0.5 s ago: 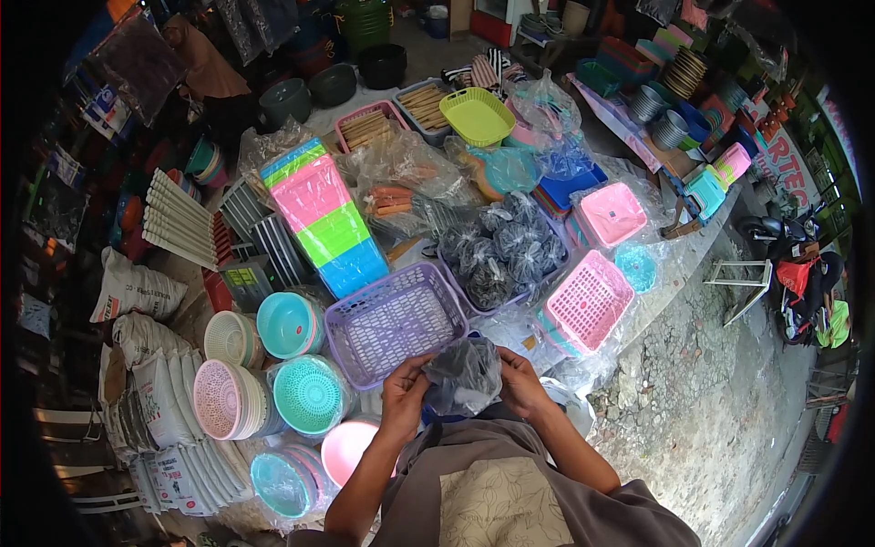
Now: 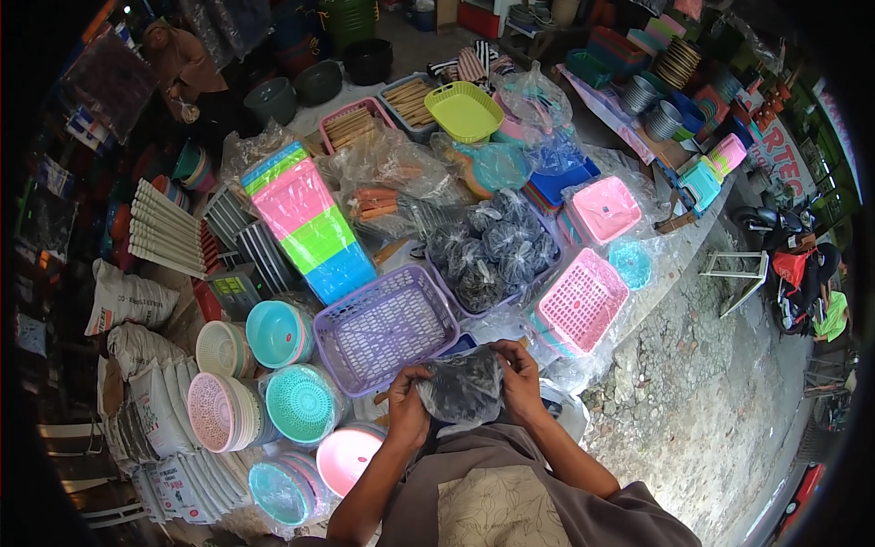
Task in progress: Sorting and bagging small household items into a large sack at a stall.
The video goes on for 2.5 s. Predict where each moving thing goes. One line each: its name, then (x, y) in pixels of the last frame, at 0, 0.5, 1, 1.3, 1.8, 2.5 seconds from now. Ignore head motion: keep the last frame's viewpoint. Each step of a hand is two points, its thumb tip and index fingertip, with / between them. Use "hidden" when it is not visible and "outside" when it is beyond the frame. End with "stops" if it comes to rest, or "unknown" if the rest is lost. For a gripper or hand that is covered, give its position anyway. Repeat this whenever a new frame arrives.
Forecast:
clear plastic bag of dark items: (461, 387) (498, 333) (528, 248) (525, 261) (518, 266) (518, 266)
left hand: (422, 379)/(426, 374) (473, 331)/(479, 323) (513, 233)/(512, 234) (510, 259)/(507, 258) (474, 396)/(473, 396) (522, 437)/(522, 434)
right hand: (497, 359)/(494, 347) (528, 313)/(521, 310) (538, 226)/(544, 222) (532, 237)/(545, 228) (493, 389)/(496, 376) (526, 445)/(528, 441)

